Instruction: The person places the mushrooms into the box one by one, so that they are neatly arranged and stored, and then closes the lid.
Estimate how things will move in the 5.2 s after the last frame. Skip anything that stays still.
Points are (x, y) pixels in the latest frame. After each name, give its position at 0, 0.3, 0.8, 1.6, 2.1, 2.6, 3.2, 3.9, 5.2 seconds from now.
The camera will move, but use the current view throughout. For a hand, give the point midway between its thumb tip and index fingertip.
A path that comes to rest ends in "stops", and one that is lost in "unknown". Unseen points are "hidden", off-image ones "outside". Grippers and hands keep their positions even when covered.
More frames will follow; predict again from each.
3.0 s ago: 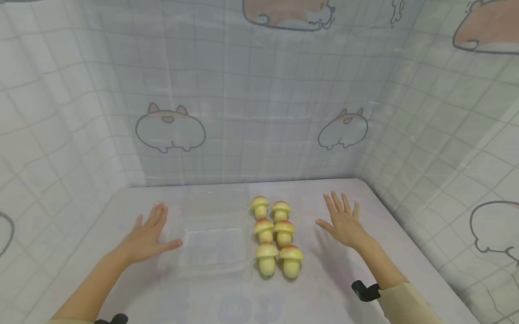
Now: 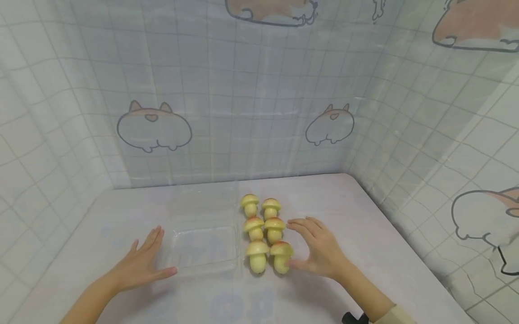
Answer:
yellow toy mushroom with red-topped cap: (281, 257) (281, 257) (281, 257) (280, 257) (280, 247) (259, 231) (237, 228) (212, 226) (180, 255)
right hand: (280, 246) (277, 253) (272, 263) (272, 264) (273, 250) (252, 235) (229, 231) (202, 230) (166, 259)

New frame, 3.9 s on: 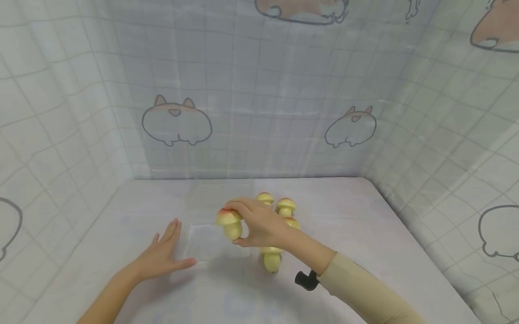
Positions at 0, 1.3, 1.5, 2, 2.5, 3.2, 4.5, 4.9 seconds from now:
yellow toy mushroom with red-topped cap: (231, 223) (197, 248) stops
right hand: (222, 226) (184, 251) (186, 255) (185, 251) (190, 243) (228, 238) (263, 241) (266, 242)

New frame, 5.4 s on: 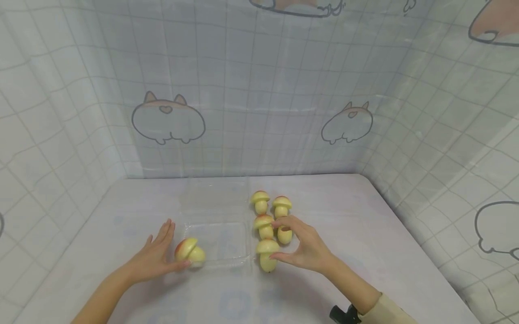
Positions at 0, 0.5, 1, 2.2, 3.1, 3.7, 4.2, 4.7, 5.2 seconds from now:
yellow toy mushroom with red-topped cap: (268, 255) (268, 255) (268, 255) (268, 256) (271, 248) (267, 224) (261, 218) (251, 216) (239, 215)
right hand: (264, 243) (265, 245) (260, 255) (259, 261) (265, 253) (263, 229) (256, 223) (246, 221) (235, 219)

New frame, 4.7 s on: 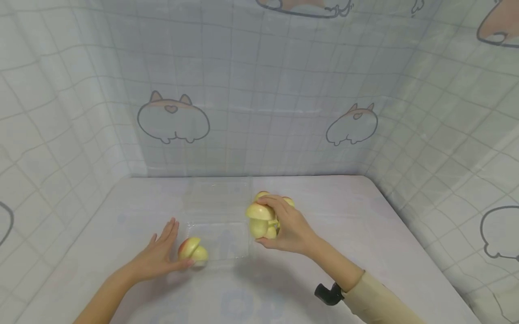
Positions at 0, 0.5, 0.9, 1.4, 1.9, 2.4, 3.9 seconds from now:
yellow toy mushroom with red-topped cap: (259, 220) (249, 217) (238, 219) (220, 225) (207, 225) (203, 224) (194, 234)
right hand: (251, 222) (240, 220) (228, 223) (210, 228) (198, 229) (194, 228) (185, 233)

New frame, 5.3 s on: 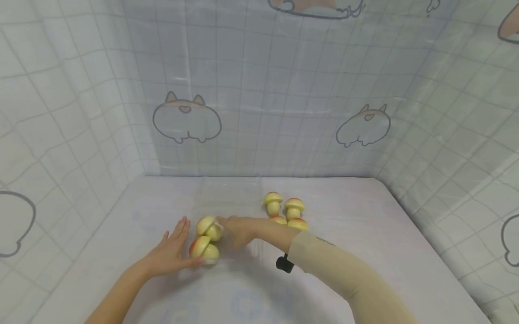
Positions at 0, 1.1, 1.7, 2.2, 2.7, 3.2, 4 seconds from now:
yellow toy mushroom with red-topped cap: (298, 225) (298, 225) (298, 225) (298, 225) (298, 225) (298, 225) (300, 236)
right hand: (217, 234) (247, 212) (270, 209) (283, 212) (292, 224) (289, 233) (290, 235)

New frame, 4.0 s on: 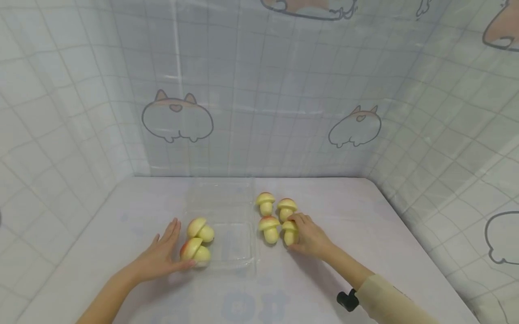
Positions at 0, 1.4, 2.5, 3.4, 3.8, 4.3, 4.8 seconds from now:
yellow toy mushroom with red-topped cap: (290, 232) (283, 214) (241, 212) (225, 234) (223, 240) stops
right hand: (282, 236) (275, 215) (231, 216) (216, 235) (213, 242) stops

